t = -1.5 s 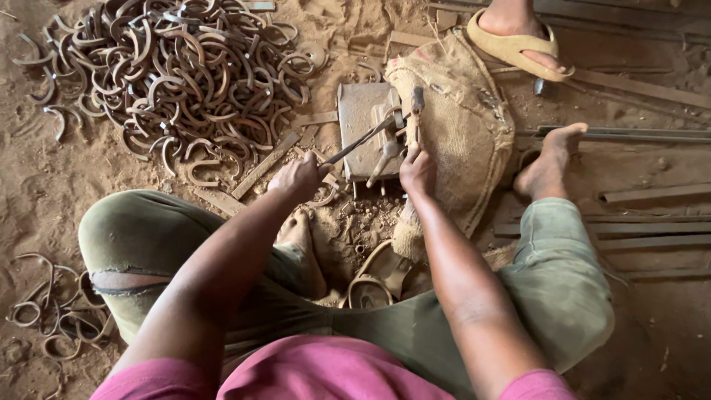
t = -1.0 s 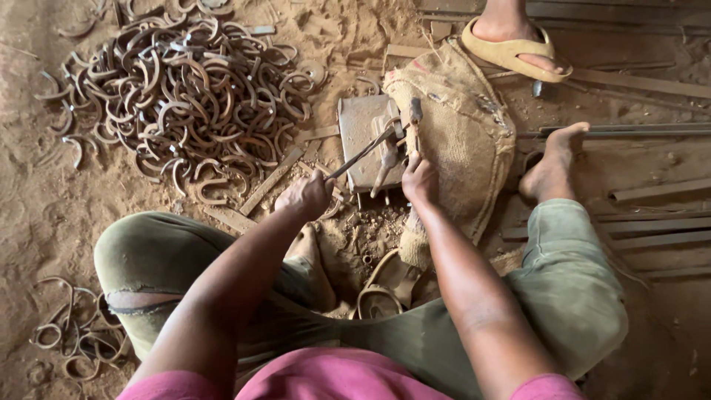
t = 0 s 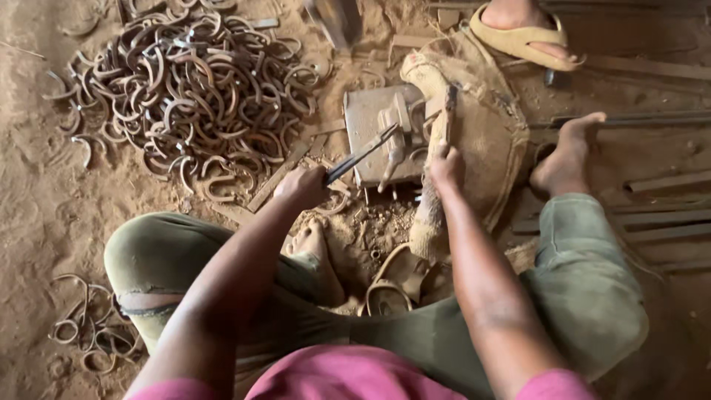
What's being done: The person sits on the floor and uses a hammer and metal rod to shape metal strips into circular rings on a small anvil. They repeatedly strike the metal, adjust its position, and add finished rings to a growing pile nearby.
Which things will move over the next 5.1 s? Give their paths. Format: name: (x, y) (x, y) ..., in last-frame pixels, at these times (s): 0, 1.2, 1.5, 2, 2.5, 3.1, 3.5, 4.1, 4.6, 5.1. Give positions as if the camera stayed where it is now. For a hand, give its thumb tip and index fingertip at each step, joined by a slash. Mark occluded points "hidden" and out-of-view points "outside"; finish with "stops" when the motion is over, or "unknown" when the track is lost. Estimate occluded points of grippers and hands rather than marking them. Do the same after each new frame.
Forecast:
long metal tongs: (360, 154) (363, 153) (365, 155) (364, 154) (368, 145) (390, 136) (381, 144) (370, 156) (362, 149) (361, 150)
wooden-handled hammer: (447, 120) (438, 132) (438, 134) (427, 137) (430, 134) (468, 115) (456, 125) (445, 120) (442, 122) (426, 122)
left hand: (332, 191)/(325, 185) (343, 190)/(349, 170) (356, 189)/(358, 172) (351, 191)/(353, 169) (338, 185)/(348, 163) (378, 159)/(366, 173) (374, 170)/(368, 177) (341, 189)/(332, 201) (334, 174)/(315, 189) (331, 178)/(314, 195)
right hand: (441, 132)/(440, 147) (434, 145)/(429, 161) (433, 147)/(429, 167) (432, 149)/(429, 168) (433, 152)/(429, 172) (464, 130)/(455, 143) (466, 127)/(457, 145) (444, 141)/(435, 158) (441, 145)/(429, 164) (429, 136)/(420, 161)

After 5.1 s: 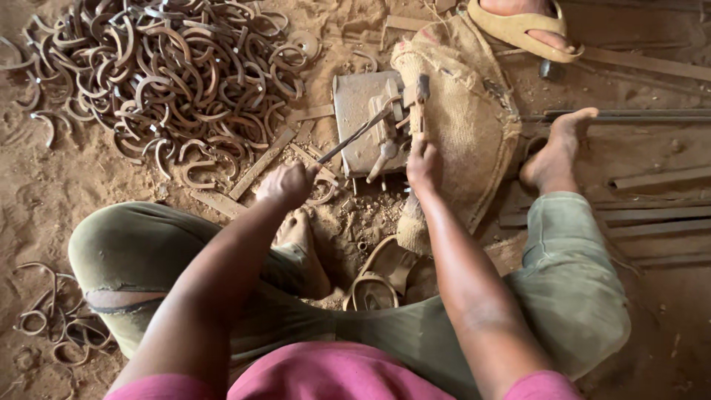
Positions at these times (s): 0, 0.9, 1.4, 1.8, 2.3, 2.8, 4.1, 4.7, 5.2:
long metal tongs: (351, 138) (349, 141) (346, 143) (347, 143) (344, 146) (340, 149) (343, 142) (345, 144) (359, 134)
left hand: (319, 166)/(301, 184) (322, 168)/(297, 172) (319, 172)/(296, 178) (319, 171)/(297, 173) (321, 180)/(307, 193) (320, 184)/(290, 190) (292, 172)/(291, 173) (305, 174)/(300, 173) (333, 157)/(314, 182)

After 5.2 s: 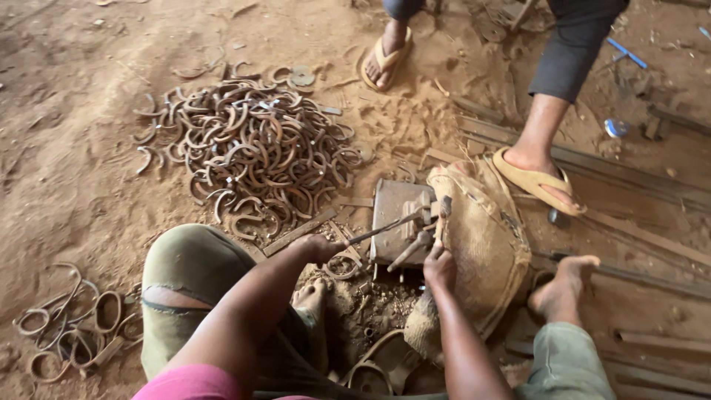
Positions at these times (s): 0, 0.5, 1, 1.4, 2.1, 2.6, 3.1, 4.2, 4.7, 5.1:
left hand: (353, 243)/(328, 261) (357, 239)/(337, 246) (355, 240)/(330, 256) (356, 242)/(335, 255) (358, 240)/(336, 248) (344, 240)/(324, 248) (343, 241)/(317, 256) stops

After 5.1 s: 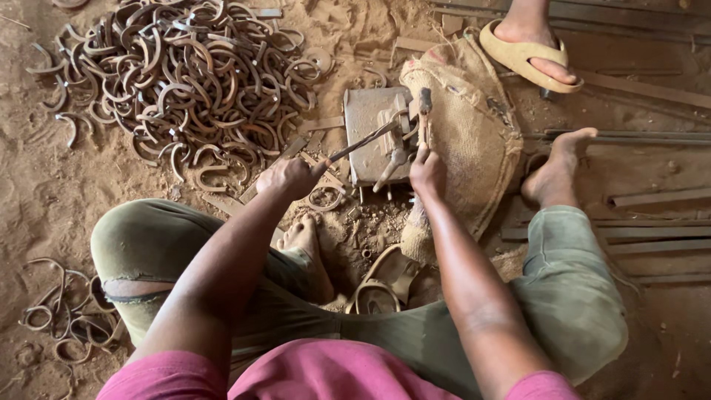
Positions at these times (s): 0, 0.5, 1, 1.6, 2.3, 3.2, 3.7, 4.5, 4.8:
long metal tongs: (361, 142) (360, 144) (360, 144) (388, 122) (381, 129) (378, 136) (378, 135) (384, 123) (385, 124)
wooden-handled hammer: (424, 121) (422, 121) (422, 125) (446, 102) (439, 108) (440, 112) (439, 113) (449, 99) (448, 98)
left hand: (331, 161)/(301, 185) (329, 163)/(300, 188) (335, 162)/(313, 175) (363, 135)/(345, 154) (358, 142)/(339, 163) (348, 179)/(342, 178) (352, 183)/(342, 181) (371, 156)/(354, 165) (366, 157)/(355, 163)
right hand: (426, 140)/(415, 162) (422, 137)/(416, 161) (420, 138)/(419, 157) (442, 113)/(447, 134) (435, 121)/(438, 141) (435, 125)/(439, 145) (433, 127)/(436, 148) (442, 106)/(450, 130) (441, 106)/(449, 130)

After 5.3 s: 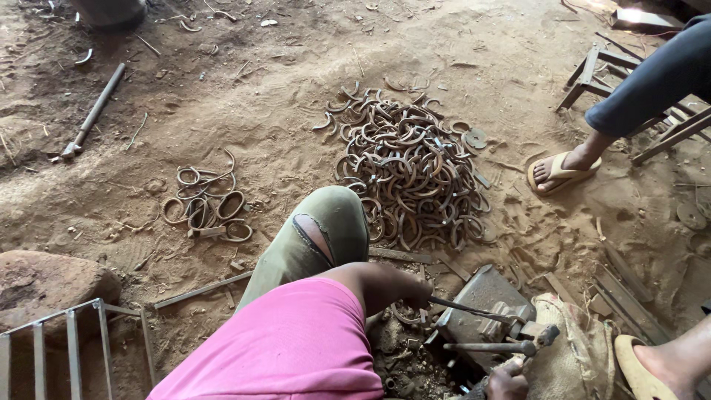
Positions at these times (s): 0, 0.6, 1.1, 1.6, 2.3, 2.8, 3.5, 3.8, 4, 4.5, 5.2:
long metal tongs: (468, 310) (460, 314) (449, 311) (438, 309) (442, 311) (443, 310) (441, 307) stops
wooden-handled hammer: (533, 347) (524, 354) (511, 351) (500, 347) (501, 346) (501, 344) (495, 343) (494, 342) (493, 343) (492, 341) (531, 368)
left hand: (430, 311)/(419, 307) (416, 313)/(408, 310) (404, 314)/(399, 307) (405, 310)/(390, 303) (411, 305)/(384, 298) (409, 307)/(381, 305) (408, 304)/(380, 299) (409, 303)/(385, 296) (410, 303)/(387, 293) (408, 303)/(384, 299) (411, 301)/(383, 293)
right hand: (522, 347)/(508, 370) (513, 357)/(498, 376) (500, 355)/(482, 370) (491, 351)/(474, 363) (490, 359)/(464, 368) (490, 358)/(465, 366) (484, 352)/(465, 365) (483, 350)/(466, 363) (483, 349)/(465, 362) (483, 350)/(466, 362) (508, 378)/(482, 372)

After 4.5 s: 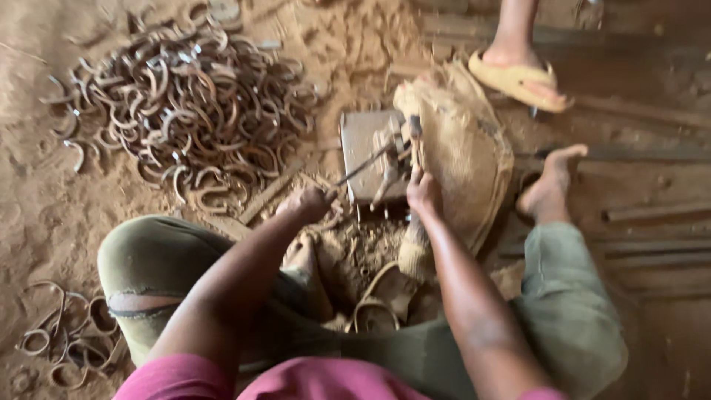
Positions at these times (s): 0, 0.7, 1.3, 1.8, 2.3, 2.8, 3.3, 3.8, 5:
wooden-handled hammer: (416, 146) (450, 135) (420, 142) stops
right hand: (415, 159)/(415, 178) (444, 158)/(427, 174) (420, 160)/(411, 183) (421, 156)/(419, 175) (422, 156)/(420, 178) (420, 153)/(422, 172) stops

